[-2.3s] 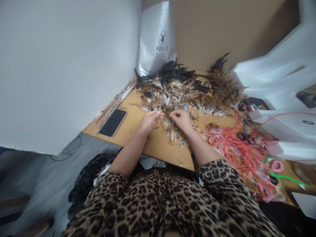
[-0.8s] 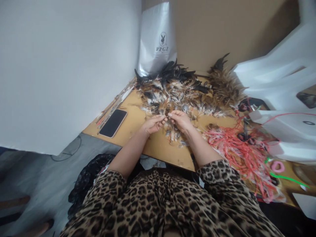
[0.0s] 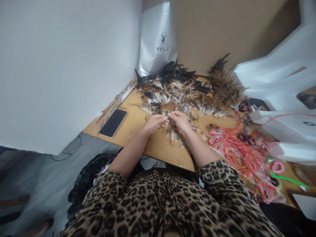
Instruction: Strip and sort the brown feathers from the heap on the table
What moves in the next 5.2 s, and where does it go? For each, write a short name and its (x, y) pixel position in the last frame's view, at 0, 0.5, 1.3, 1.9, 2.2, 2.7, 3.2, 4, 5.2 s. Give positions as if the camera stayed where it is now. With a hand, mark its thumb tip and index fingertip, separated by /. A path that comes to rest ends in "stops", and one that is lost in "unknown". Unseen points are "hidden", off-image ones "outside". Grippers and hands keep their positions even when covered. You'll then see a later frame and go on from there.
bunch of brown feathers: (167, 109) (161, 108) (160, 107) (163, 109) (166, 110) (161, 108) (166, 110) (165, 109) (164, 107)
left hand: (168, 118)/(168, 120) (164, 115)/(164, 116) (163, 115)/(164, 115) (166, 117)/(167, 117) (167, 118)/(168, 119) (163, 115)/(163, 115) (166, 118)/(167, 118) stops
right hand: (168, 114)/(171, 117) (172, 115)/(173, 118) (171, 115)/(173, 117) (173, 113)/(175, 114) (171, 113)/(174, 115) (176, 111)/(177, 110) (169, 115)/(170, 116) (172, 113)/(172, 112) (171, 112)/(172, 114)

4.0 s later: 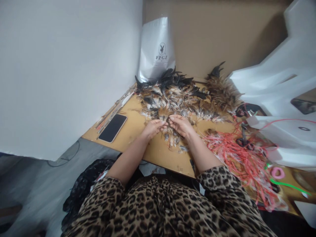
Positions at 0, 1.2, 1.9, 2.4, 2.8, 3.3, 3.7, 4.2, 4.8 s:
right hand: (171, 118)/(170, 117) (170, 117)/(171, 119) (168, 120)/(168, 120) (170, 118)/(168, 115) (168, 121)/(168, 121) (172, 125)/(171, 126) (171, 125)/(171, 127) (170, 119)/(171, 121) (166, 120)/(167, 122)

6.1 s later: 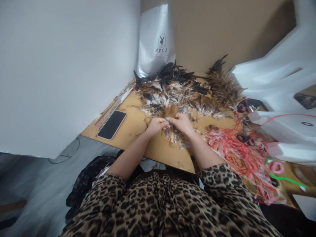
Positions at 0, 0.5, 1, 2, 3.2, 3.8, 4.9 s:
bunch of brown feathers: (171, 113) (171, 112) (159, 107) (162, 106) (168, 111) (161, 110) (166, 111)
left hand: (169, 123)/(169, 126) (169, 123)/(169, 125) (163, 115)/(164, 116) (164, 116)/(165, 117) (168, 120)/(168, 123) (164, 116)/(165, 117) (165, 121)/(166, 121)
right hand: (167, 118)/(170, 122) (168, 118)/(170, 121) (176, 118)/(176, 119) (175, 112)/(175, 114) (169, 117)/(169, 119) (174, 123)/(174, 124) (169, 120)/(168, 120)

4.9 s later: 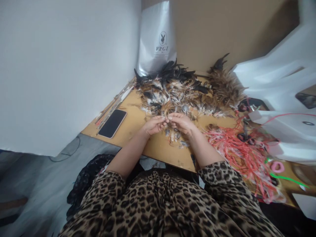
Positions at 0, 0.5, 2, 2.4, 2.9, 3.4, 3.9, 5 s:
right hand: (170, 118)/(168, 119) (170, 115)/(172, 117) (173, 115)/(174, 116) (172, 116)/(173, 114) stops

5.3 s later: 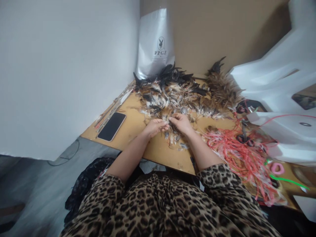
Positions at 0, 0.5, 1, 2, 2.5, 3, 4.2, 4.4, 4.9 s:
bunch of brown feathers: (166, 114) (165, 117) (159, 111) (166, 112) (162, 111) (157, 109) (159, 111) (161, 111) (164, 111)
left hand: (167, 122)/(168, 125) (166, 123)/(166, 123) (165, 118)/(165, 121) (168, 121)/(168, 123) (165, 119)/(166, 119) (162, 117)/(163, 117) (163, 118)/(164, 117) (164, 119)/(166, 119) (166, 120)/(166, 122)
right hand: (169, 118)/(169, 119) (169, 118)/(170, 118) (174, 113)/(175, 115) (168, 118)/(169, 119) (165, 122)/(164, 118) (172, 117)/(172, 115) (174, 111)/(174, 113) (169, 114)/(170, 116) (168, 115)/(169, 116)

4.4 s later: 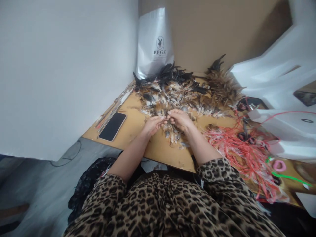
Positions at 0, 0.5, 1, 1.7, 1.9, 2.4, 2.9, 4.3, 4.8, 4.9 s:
bunch of brown feathers: (161, 110) (164, 110) (152, 106) (155, 107) (159, 109) (159, 110) (160, 109) (165, 109) (155, 106) (154, 106)
left hand: (165, 118)/(166, 118) (166, 119)/(166, 121) (159, 113)/(159, 114) (161, 115)/(161, 115) (163, 117)/(164, 117) (163, 118)/(164, 117) (162, 117)/(163, 116) (166, 118)/(166, 122) (160, 113)/(160, 115) (159, 113)/(160, 115)
right hand: (169, 113)/(170, 115) (168, 114)/(169, 115) (169, 116)/(169, 117) (172, 113)/(174, 115) (172, 112)/(174, 114) (171, 112)/(172, 114) (166, 115)/(166, 115) (166, 115)/(168, 116) (171, 118)/(170, 119) (169, 120)/(168, 121)

